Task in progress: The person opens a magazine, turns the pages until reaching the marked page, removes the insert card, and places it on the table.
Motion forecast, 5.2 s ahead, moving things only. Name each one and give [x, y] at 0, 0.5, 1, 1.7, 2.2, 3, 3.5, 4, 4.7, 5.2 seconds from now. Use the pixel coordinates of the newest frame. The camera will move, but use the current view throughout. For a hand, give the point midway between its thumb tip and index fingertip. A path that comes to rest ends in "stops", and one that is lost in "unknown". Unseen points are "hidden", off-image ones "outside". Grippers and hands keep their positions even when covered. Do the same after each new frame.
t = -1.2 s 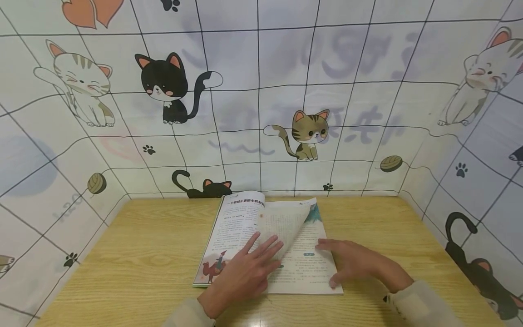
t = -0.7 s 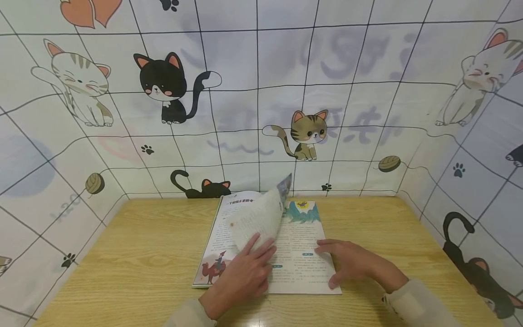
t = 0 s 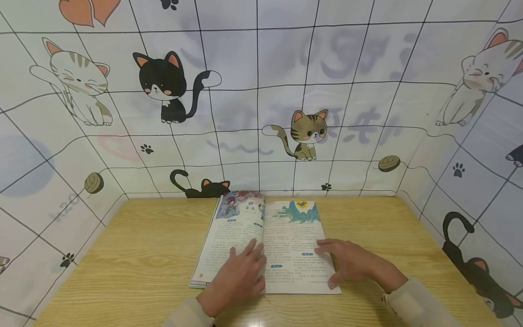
left hand: [267, 269] [267, 269] [268, 269] [274, 276] [272, 274] [284, 270] [283, 269] [271, 278] [267, 269] [266, 268]
right hand: [325, 269] [324, 268] [324, 267] [320, 263] [322, 261] [326, 231] [324, 236] [322, 262] stops

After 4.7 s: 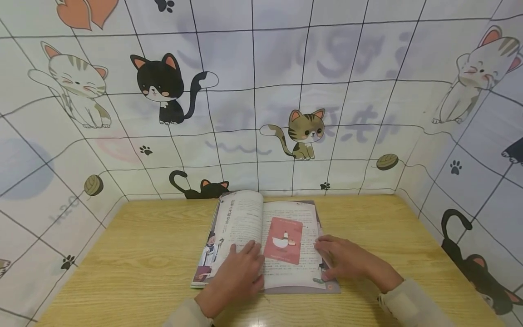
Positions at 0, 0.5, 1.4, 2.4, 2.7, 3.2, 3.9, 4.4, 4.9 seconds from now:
pink insert card: [284, 241] [284, 241] [284, 241] [282, 236] [282, 238] [283, 239] [289, 236] [296, 233] [330, 233]
right hand: [321, 261] [321, 261] [298, 239] [291, 239] [292, 238] [293, 233] [303, 222] [312, 217] [340, 214]

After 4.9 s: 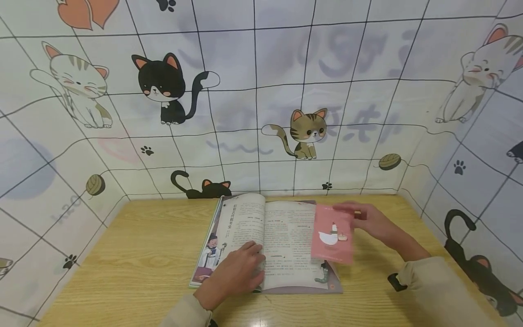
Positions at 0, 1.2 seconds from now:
pink insert card: [333, 234] [368, 251]
right hand: [342, 214] [367, 235]

